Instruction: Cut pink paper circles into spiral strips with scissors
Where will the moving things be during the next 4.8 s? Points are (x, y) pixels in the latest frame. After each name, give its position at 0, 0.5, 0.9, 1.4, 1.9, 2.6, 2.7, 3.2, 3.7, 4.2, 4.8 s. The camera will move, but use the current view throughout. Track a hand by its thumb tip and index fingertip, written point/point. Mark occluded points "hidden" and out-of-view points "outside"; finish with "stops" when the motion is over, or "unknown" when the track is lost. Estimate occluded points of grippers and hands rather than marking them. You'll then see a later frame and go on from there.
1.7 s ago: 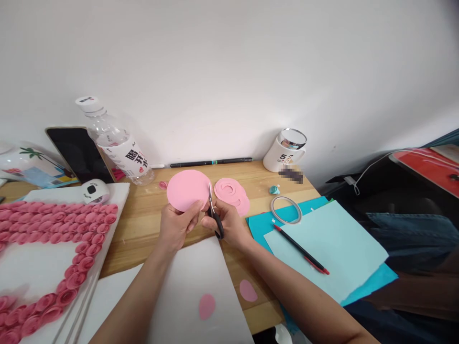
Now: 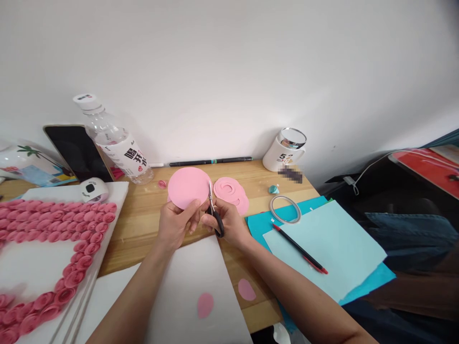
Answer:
right hand: (199, 221)/(204, 213) (196, 224)/(205, 214) (198, 225)/(207, 213) (198, 221)/(205, 212) (194, 226)/(202, 215) (196, 224)/(205, 213) (197, 223)/(205, 213) (198, 221)/(204, 213) (192, 227)/(198, 221) (196, 229)/(201, 215) (196, 226)/(203, 215)

